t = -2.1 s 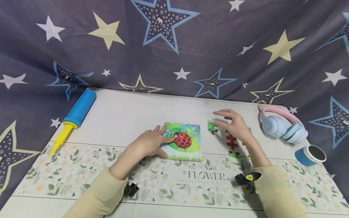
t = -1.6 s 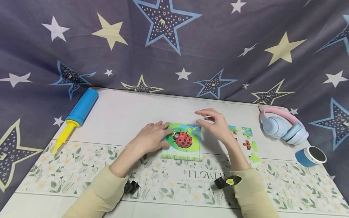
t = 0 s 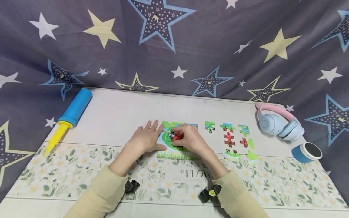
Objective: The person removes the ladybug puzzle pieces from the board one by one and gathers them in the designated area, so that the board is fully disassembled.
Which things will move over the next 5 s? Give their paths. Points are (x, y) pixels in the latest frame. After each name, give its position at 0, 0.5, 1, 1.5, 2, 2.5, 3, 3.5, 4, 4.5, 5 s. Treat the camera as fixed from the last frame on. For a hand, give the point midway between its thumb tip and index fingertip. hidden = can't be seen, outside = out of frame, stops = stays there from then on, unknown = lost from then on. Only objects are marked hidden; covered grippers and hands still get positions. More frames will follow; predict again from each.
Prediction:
green puzzle piece with ladybug head: (169, 139) (169, 139) (169, 138) (170, 137) (170, 137) (171, 136) (186, 128) (201, 131) (210, 138) stops
right hand: (167, 137) (167, 137) (167, 138) (166, 138) (167, 136) (168, 135) (184, 129) (198, 132) (207, 137) stops

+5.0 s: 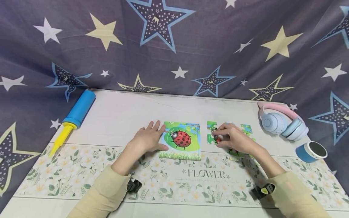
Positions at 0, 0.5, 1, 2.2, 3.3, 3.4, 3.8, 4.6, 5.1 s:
corner puzzle piece with grass: (166, 153) (166, 153) (166, 153) (166, 153) (167, 152) (167, 152) (167, 152) (168, 151) (172, 149)
right hand: (210, 139) (201, 129) (178, 132) (167, 147) (166, 145) (166, 145) (166, 147) (166, 147) (169, 145)

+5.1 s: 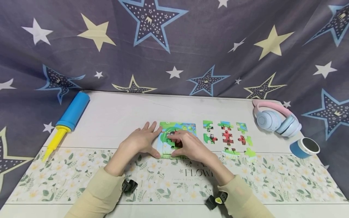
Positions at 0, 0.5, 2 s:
corner puzzle piece with grass: (168, 149) (193, 149) hidden
right hand: (165, 145) (189, 145) unknown

